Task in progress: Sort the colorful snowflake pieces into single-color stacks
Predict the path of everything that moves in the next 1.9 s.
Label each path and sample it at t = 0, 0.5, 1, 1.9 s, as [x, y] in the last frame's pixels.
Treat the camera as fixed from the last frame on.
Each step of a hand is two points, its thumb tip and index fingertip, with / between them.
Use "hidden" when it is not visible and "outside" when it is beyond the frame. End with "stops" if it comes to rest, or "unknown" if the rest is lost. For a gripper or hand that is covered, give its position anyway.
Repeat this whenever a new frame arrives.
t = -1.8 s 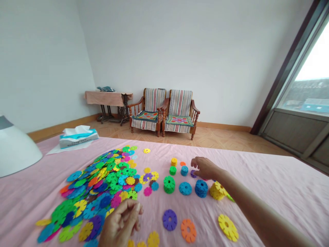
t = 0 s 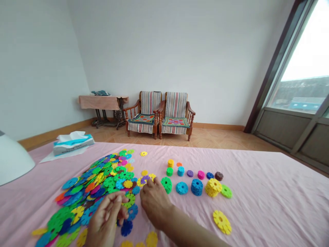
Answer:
small magenta snowflake piece: [161, 184] [180, 172] [196, 163] [201, 172]
right hand: [144, 202]/[144, 200] [144, 202]/[146, 201] [197, 167]/[195, 164] [199, 175]/[198, 171]

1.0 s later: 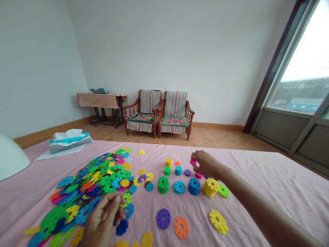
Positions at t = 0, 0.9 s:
small magenta snowflake piece: [193, 163] [198, 171]
right hand: [195, 166]/[193, 164] [196, 175]/[196, 171]

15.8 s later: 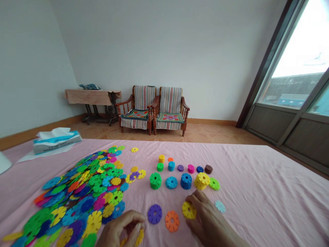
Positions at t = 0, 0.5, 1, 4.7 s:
large orange snowflake piece: [172, 221] [171, 219] [171, 215] [171, 210]
large golden-yellow snowflake piece: [139, 237] [139, 237] [139, 237] [169, 229]
right hand: [193, 217]/[185, 206] [175, 225]/[175, 228] [179, 220]/[175, 224] [169, 237]/[166, 219]

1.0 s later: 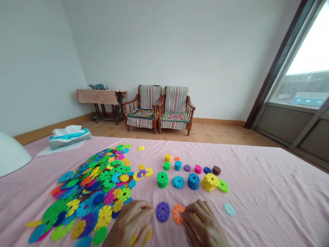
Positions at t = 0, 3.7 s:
large golden-yellow snowflake piece: [147, 235] [177, 228]
left hand: [145, 223]/[155, 215] [180, 227]/[173, 216]
right hand: [187, 219]/[183, 223] [177, 236]/[174, 218]

